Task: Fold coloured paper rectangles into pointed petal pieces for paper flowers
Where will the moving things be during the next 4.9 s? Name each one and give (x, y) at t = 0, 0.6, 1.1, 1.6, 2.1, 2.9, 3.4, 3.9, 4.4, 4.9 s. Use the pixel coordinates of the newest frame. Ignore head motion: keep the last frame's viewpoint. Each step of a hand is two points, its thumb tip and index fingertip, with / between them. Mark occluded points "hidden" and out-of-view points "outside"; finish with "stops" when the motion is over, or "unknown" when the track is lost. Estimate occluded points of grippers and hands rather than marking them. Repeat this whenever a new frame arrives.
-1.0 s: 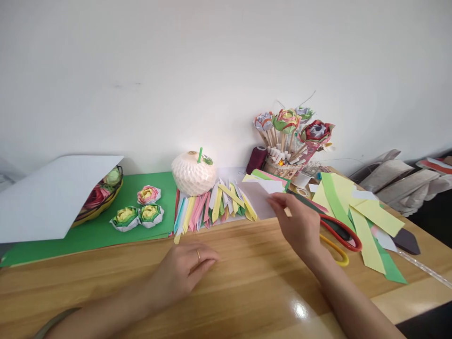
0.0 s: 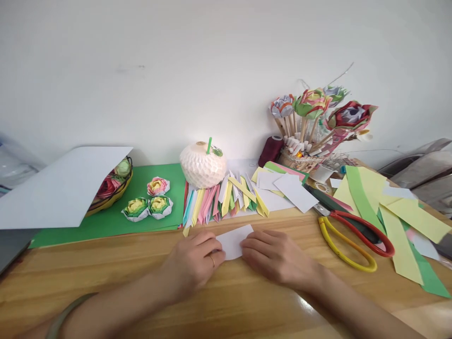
left hand: (221, 253)/(227, 259) (215, 240)/(221, 247) (213, 241)/(214, 243) (213, 237)/(213, 242) (211, 238)/(213, 244) (226, 242)/(234, 237) (220, 246)/(234, 236) (220, 250)/(233, 239) (206, 252)/(218, 244) (199, 254)/(215, 245)
right hand: (246, 253)/(243, 258) (251, 236)/(254, 242) (251, 234)/(253, 237) (250, 232)/(254, 236) (250, 230)/(254, 237) (256, 229)/(259, 235) (232, 296)/(240, 240) (240, 306)/(242, 243) (247, 282)/(243, 244) (232, 282)/(236, 241)

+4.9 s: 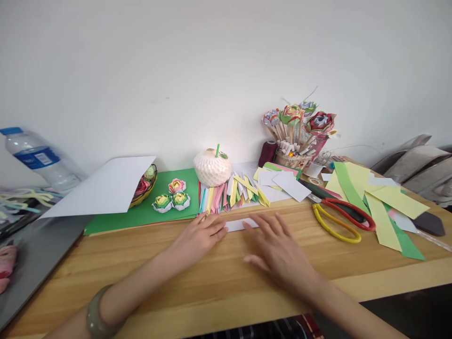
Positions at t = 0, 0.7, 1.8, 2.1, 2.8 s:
white paper rectangle (petal piece): (239, 224) (241, 226) (247, 222) (259, 207) (261, 200)
left hand: (215, 237)/(227, 230) (216, 235)/(230, 234) (241, 227)/(241, 234) (254, 212)/(256, 217) (242, 197)/(244, 202)
right hand: (243, 254)/(244, 224) (252, 249)/(249, 228) (251, 224)/(255, 232) (265, 211)/(265, 218) (281, 196)/(283, 202)

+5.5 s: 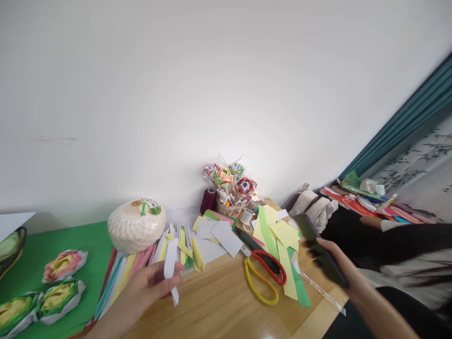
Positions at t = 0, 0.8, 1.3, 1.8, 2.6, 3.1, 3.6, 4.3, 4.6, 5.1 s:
white paper rectangle (petal piece): (171, 267) (172, 274) (171, 269) (170, 277) (176, 293) (181, 295) (186, 301) (187, 301) (184, 325) (182, 313)
dark smartphone: hidden (279, 273) (283, 251) (289, 240) stops
left hand: (181, 274)/(181, 269) (182, 281)/(182, 273) (178, 271)/(182, 270) (181, 271)/(179, 295) (181, 293)/(179, 288) (192, 307)/(188, 289) (193, 307)/(193, 301) (190, 305)/(196, 289) (188, 318)/(197, 289) (187, 312)/(198, 278)

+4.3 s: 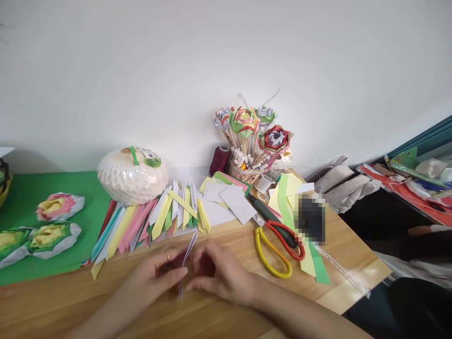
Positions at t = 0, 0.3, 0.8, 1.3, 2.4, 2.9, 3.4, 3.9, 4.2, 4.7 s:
white paper rectangle (petal piece): (187, 264) (183, 286) (181, 276) (178, 273) (177, 257) (178, 255) (178, 254) (180, 252) (179, 283) (177, 292)
left hand: (189, 269)/(199, 252) (188, 280)/(200, 252) (186, 277)/(202, 243) (171, 262)/(187, 235) (150, 304)/(164, 295) (155, 303)/(173, 283) (158, 299)/(168, 292) (160, 294)/(169, 285) (156, 287)/(166, 270) (158, 288)/(167, 268)
right hand: (181, 293)/(198, 267) (182, 270)/(197, 263) (183, 260)/(198, 254) (193, 270)/(180, 278) (177, 275)/(179, 282) (178, 268)/(180, 276) (178, 268)/(180, 276) (181, 276)/(172, 283) (175, 316)/(162, 286) outside/(156, 318)

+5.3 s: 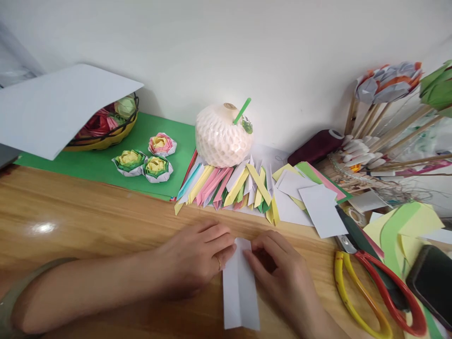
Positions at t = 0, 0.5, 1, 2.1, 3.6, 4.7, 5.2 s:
white paper rectangle (petal piece): (239, 284) (245, 284) (246, 284) (246, 285) (242, 244) (246, 248) (240, 250)
left hand: (226, 256)/(234, 247) (222, 253)/(240, 248) (228, 250)/(239, 247) (222, 247)/(239, 246) unknown
right hand: (250, 248)/(253, 257) (254, 260)/(241, 246) (257, 264)/(239, 248) (283, 287)/(269, 298) (246, 258)/(247, 271) (256, 281)/(237, 274) (231, 310)/(222, 268)

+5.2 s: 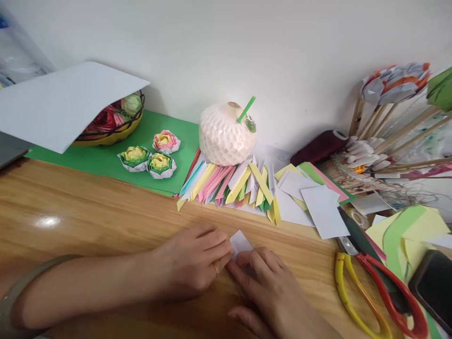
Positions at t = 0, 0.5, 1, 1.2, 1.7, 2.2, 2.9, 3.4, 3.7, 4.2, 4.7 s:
white paper rectangle (petal piece): (241, 247) (247, 275) (248, 272) (247, 273) (247, 274) (247, 274) (238, 233) (240, 231) (242, 230) stops
left hand: (226, 260)/(229, 254) (224, 253)/(237, 248) (223, 249)/(239, 243) (226, 248)/(241, 242) (226, 250)/(241, 244) (224, 250)/(241, 243) (219, 233)/(222, 227) (224, 232)/(216, 235) (225, 227)/(220, 232) (228, 227)/(225, 236) (224, 226)/(223, 232)
right hand: (230, 305)/(222, 264) (253, 242)/(250, 244) (254, 244)/(247, 244) (254, 251)/(245, 248) (253, 254)/(244, 248) (260, 256)/(244, 239) (264, 252)/(256, 243) (259, 255)/(251, 245) (256, 250)/(250, 246) (257, 243)/(255, 245) (258, 236)/(256, 245)

